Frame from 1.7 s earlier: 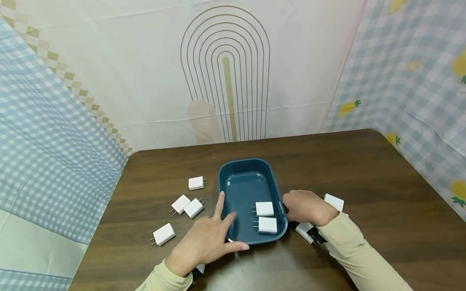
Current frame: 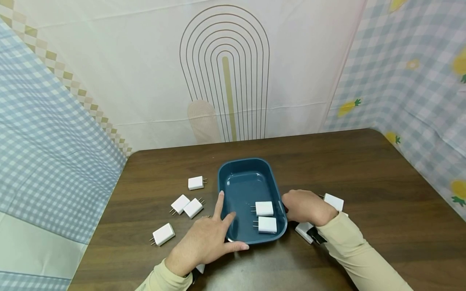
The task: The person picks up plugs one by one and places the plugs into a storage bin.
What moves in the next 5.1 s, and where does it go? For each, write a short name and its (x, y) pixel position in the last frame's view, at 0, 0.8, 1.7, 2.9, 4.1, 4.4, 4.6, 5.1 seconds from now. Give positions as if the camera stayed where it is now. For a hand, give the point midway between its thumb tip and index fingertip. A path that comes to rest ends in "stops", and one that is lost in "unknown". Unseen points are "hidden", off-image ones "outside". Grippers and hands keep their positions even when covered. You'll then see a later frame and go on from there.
right hand: (289, 215) (290, 215) (289, 216) (283, 197) (279, 196) (281, 191) (281, 191) (285, 187)

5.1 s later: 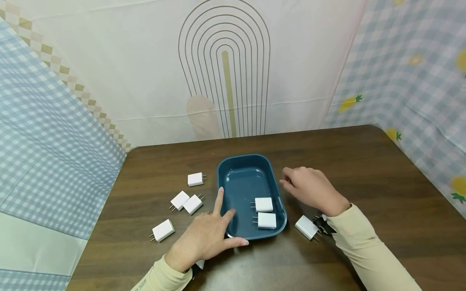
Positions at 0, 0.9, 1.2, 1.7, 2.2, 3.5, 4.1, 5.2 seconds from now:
white charger plug: (306, 227) (306, 227) (306, 227) (309, 231) (299, 214) (271, 188) (263, 192) (261, 190)
right hand: (285, 183) (288, 196) (295, 211) (301, 223) (294, 210) (274, 189) (267, 196) (265, 194)

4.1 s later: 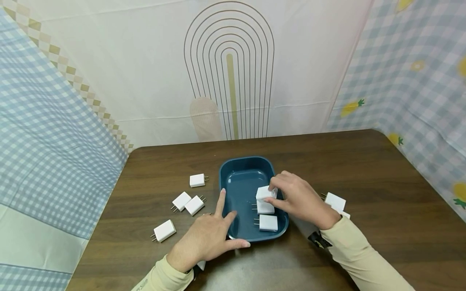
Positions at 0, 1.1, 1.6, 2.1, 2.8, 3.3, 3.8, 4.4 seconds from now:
right hand: (269, 198) (267, 197) (267, 197) (266, 199) (266, 200) (267, 197) (274, 187) (315, 186)

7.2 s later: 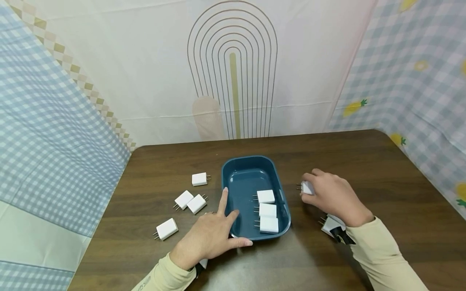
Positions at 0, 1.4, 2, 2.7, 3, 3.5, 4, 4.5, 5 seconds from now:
white charger plug: (307, 188) (262, 187) (259, 186) (259, 188) (260, 191) stops
right hand: (304, 188) (259, 189) (257, 187) (255, 187) (257, 188) (258, 186) (269, 180) (282, 181) (307, 189)

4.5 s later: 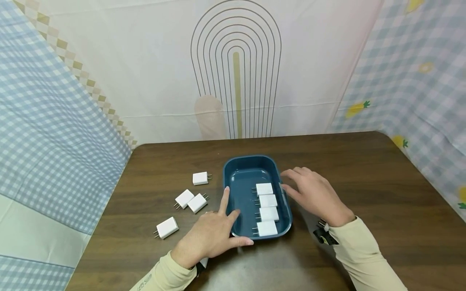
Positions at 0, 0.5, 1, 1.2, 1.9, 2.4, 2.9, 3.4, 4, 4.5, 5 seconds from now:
white charger plug: (341, 217) (341, 217) (341, 217) (341, 217) (340, 217) (325, 197) (297, 186) (282, 184) (264, 186) (262, 182) (261, 179)
right hand: (284, 182) (309, 189) (333, 202) (335, 207) (337, 213) (325, 199) (297, 186) (281, 185) (264, 188) (262, 182) (261, 179)

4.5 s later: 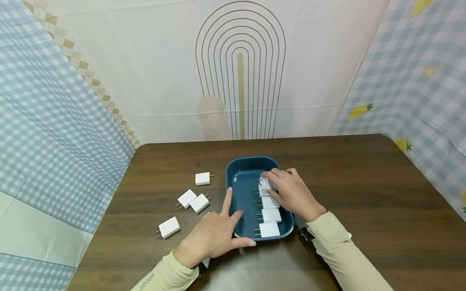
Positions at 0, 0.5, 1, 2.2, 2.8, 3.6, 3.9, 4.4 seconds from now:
right hand: (265, 184) (263, 180) (264, 177) (265, 183) (268, 186) (290, 186) (304, 196) (327, 215)

